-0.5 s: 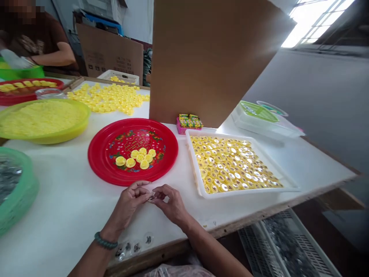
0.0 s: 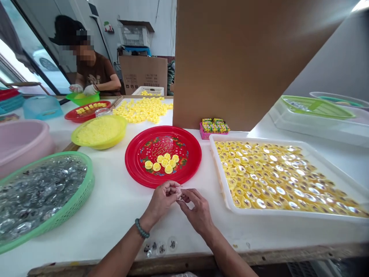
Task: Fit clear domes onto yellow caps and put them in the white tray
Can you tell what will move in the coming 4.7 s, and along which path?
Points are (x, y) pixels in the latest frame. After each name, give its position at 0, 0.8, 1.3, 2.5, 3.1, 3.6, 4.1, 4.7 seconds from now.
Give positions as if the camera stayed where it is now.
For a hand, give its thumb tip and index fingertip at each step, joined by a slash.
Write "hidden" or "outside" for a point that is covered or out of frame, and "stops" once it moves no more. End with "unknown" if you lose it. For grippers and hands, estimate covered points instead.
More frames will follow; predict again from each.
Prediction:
yellow cap: (149, 165) (152, 180) (166, 203) (173, 211) (175, 212) (185, 218) (246, 181) (241, 179)
clear dome with printed picture: (181, 197) (185, 195) (183, 199) (174, 208) (176, 210) (185, 216) (246, 180) (241, 178)
left hand: (180, 193)/(180, 186) (157, 181)/(156, 177) (172, 204)/(165, 202) (170, 208)/(174, 209) (177, 209)/(176, 207) (176, 206)/(174, 201) unknown
right hand: (180, 200)/(179, 192) (182, 199)/(181, 190) (180, 202)/(179, 194) (178, 213)/(175, 208) (179, 211)/(176, 213) (183, 223)/(185, 214) (245, 184)/(240, 176) (246, 188)/(236, 173)

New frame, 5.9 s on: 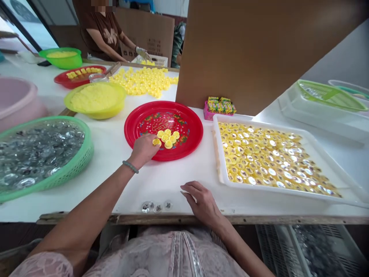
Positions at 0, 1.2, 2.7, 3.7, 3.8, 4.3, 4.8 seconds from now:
yellow cap: (156, 142) (158, 179) (163, 179) (167, 179) stops
clear dome with printed picture: (168, 205) (174, 188) (166, 178) stops
left hand: (158, 146)/(157, 142) (172, 191)/(172, 190) (163, 181)/(168, 178) (167, 179)/(168, 176) stops
right hand: (186, 194)/(179, 189) (176, 186)/(172, 183) (170, 181)/(164, 176) (168, 182)/(164, 178) (169, 182)/(164, 180) (168, 181)/(165, 178) (172, 184)/(167, 183)

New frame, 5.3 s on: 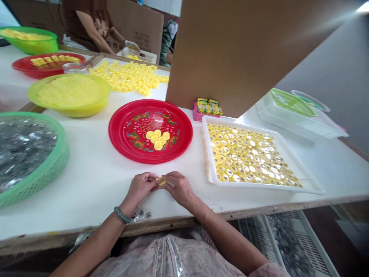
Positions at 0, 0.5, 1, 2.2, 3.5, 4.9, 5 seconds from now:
yellow cap: (161, 182) (167, 183) (238, 157) (228, 157) hidden hidden hidden
yellow cap: (158, 145) (158, 145) (158, 145) (158, 145) (158, 145) (142, 176) (144, 174)
clear dome with printed picture: (161, 181) (167, 182) (238, 156) (228, 156) hidden hidden hidden
left hand: (163, 179)/(159, 178) (165, 178)/(160, 175) (163, 178)/(158, 176) (164, 178)/(159, 176) (159, 150)/(156, 149) (148, 178)/(144, 174) (150, 177)/(145, 174)
right hand: (162, 184)/(160, 177) (168, 189)/(169, 183) (235, 161)/(233, 153) (230, 161)/(223, 154) (149, 209)/(142, 200) (152, 216)/(142, 219) (153, 216)/(146, 219)

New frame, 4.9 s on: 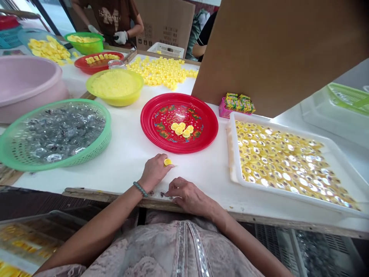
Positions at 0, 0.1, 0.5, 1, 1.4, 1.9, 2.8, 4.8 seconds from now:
yellow cap: (167, 162) (169, 161) (172, 162) (172, 161) (172, 161) (172, 161) (176, 162) (243, 159)
clear dome with printed picture: (163, 195) (163, 195) (173, 195) (174, 190) (179, 182) (176, 169) (178, 162) (239, 159)
left hand: (173, 164)/(169, 161) (175, 164)/(170, 161) (168, 165)/(166, 160) (173, 181)/(175, 181) (180, 184)/(179, 183) (177, 169)/(174, 170) (172, 163)/(178, 161) unknown
right hand: (176, 197)/(167, 198) (176, 198)/(170, 199) (174, 196)/(172, 192) (176, 193)/(175, 192) (180, 181)/(180, 179) (175, 176)/(173, 167) (180, 164)/(176, 158) (245, 166)/(242, 158)

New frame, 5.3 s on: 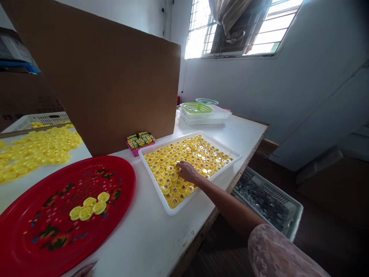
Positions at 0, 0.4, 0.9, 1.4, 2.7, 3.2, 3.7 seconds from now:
yellow cap: (103, 197) (103, 197) (103, 197) (104, 198) outside stops
right hand: (181, 172)/(175, 168) (180, 172)/(175, 168) (115, 197)/(102, 197) (104, 201)/(98, 195) outside unknown

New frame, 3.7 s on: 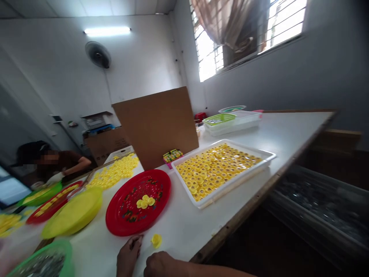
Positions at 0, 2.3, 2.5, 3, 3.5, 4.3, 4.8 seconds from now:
clear dome with printed picture: hidden (150, 221) (154, 220) (152, 225) (152, 227) (152, 224) (151, 231)
left hand: (141, 238)/(142, 238) (147, 218)/(152, 221) (151, 219)/(155, 220) (147, 227)/(150, 224) (148, 227)/(150, 227) (148, 225)/(151, 224) (148, 227)/(151, 231)
right hand: outside (149, 219)/(152, 221) (154, 218)/(157, 219) (153, 225)/(154, 220) (152, 225)/(153, 219) (152, 221)/(154, 224) (152, 235)/(146, 223)

